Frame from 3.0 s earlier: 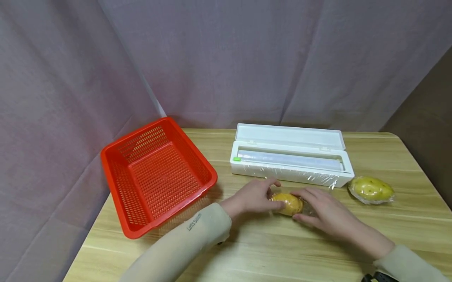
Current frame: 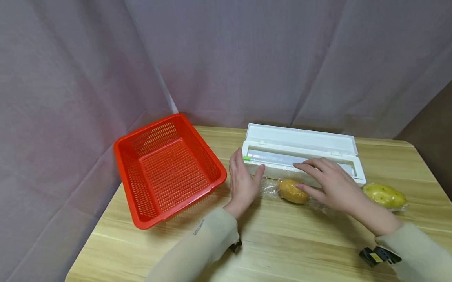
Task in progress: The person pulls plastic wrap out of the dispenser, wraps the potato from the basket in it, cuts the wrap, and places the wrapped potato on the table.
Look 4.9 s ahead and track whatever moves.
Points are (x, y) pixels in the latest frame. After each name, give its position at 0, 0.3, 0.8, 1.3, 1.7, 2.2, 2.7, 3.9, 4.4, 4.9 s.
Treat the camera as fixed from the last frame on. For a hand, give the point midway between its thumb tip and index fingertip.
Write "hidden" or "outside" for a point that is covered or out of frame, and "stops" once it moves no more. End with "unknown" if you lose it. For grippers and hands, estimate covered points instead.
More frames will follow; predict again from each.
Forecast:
green slide cutter: (246, 158) (246, 158) (246, 158) hidden hidden hidden (248, 158) (270, 162) (302, 165) (342, 173)
right hand: (300, 174) (293, 168) (267, 159) (256, 159) (256, 158) (258, 158) (262, 159) (280, 161) (313, 167) (351, 174)

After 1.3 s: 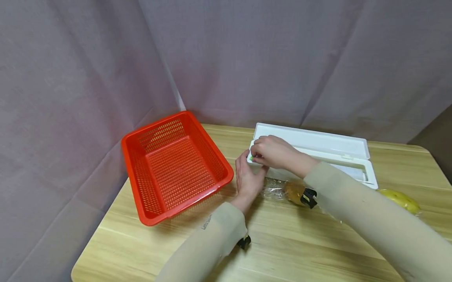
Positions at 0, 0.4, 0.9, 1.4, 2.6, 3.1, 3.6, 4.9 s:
clear plastic wrap sheet: (292, 192) (292, 192) (292, 192) (292, 192) (292, 192) (292, 192) (292, 192) (302, 191)
green slide cutter: hidden hidden hidden (256, 158) (277, 163) (311, 167) (353, 177) hidden
right hand: (263, 159) (263, 158) (266, 159) (269, 159) (289, 163) (322, 169) (362, 179) (349, 182)

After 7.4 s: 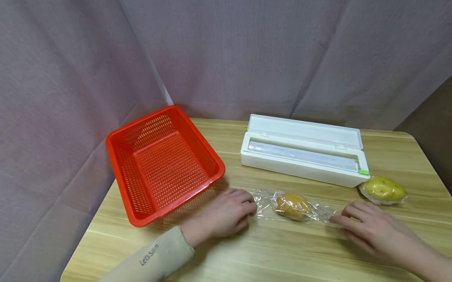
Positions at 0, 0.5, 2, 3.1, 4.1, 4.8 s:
orange-brown potato: (293, 207) (293, 207) (295, 206) (294, 202) (293, 187) (291, 179)
clear plastic wrap sheet: (295, 207) (294, 208) (298, 208) (296, 203) (297, 188) (295, 180)
left hand: (257, 215) (259, 214) (302, 206) (298, 200) (295, 186) (294, 179)
right hand: (341, 225) (337, 231) (312, 223) (312, 200) (317, 189) (329, 171)

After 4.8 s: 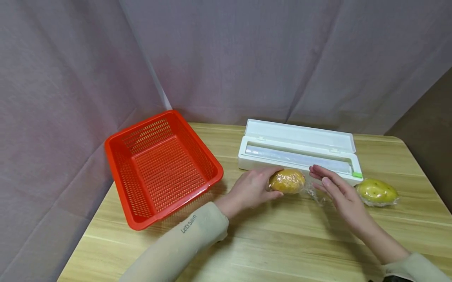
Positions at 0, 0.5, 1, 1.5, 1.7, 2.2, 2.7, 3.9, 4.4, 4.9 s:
orange-brown potato: (287, 181) (291, 179) (295, 179) (297, 182) (295, 182) (293, 185) (288, 196) (281, 198) (282, 192) (281, 188)
clear plastic wrap sheet: (292, 183) (293, 180) (297, 181) (297, 183) (296, 182) (293, 186) (289, 197) (277, 197) (281, 192) (281, 188)
left hand: (290, 181) (293, 178) (297, 179) (298, 181) (298, 181) (295, 184) (291, 194) (268, 182) (277, 185) (276, 182)
right hand: (324, 173) (322, 174) (322, 173) (317, 170) (316, 169) (321, 175) (314, 183) (288, 196) (287, 191) (288, 186)

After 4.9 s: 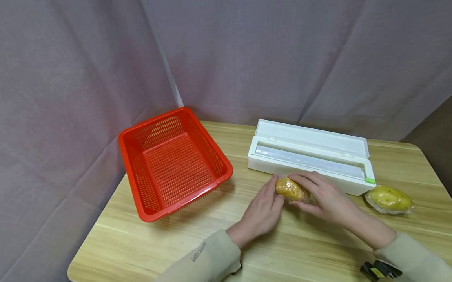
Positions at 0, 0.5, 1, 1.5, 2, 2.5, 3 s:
orange-brown potato: (291, 189) (287, 186) (287, 182) (288, 183) (302, 190) (350, 212) hidden
clear plastic wrap sheet: (290, 190) (286, 186) (286, 184) (287, 183) (302, 192) (349, 213) hidden
left hand: (285, 183) (282, 169) (278, 166) (282, 167) (291, 172) (286, 174) unknown
right hand: (298, 187) (295, 184) (294, 180) (295, 180) (310, 189) (357, 210) unknown

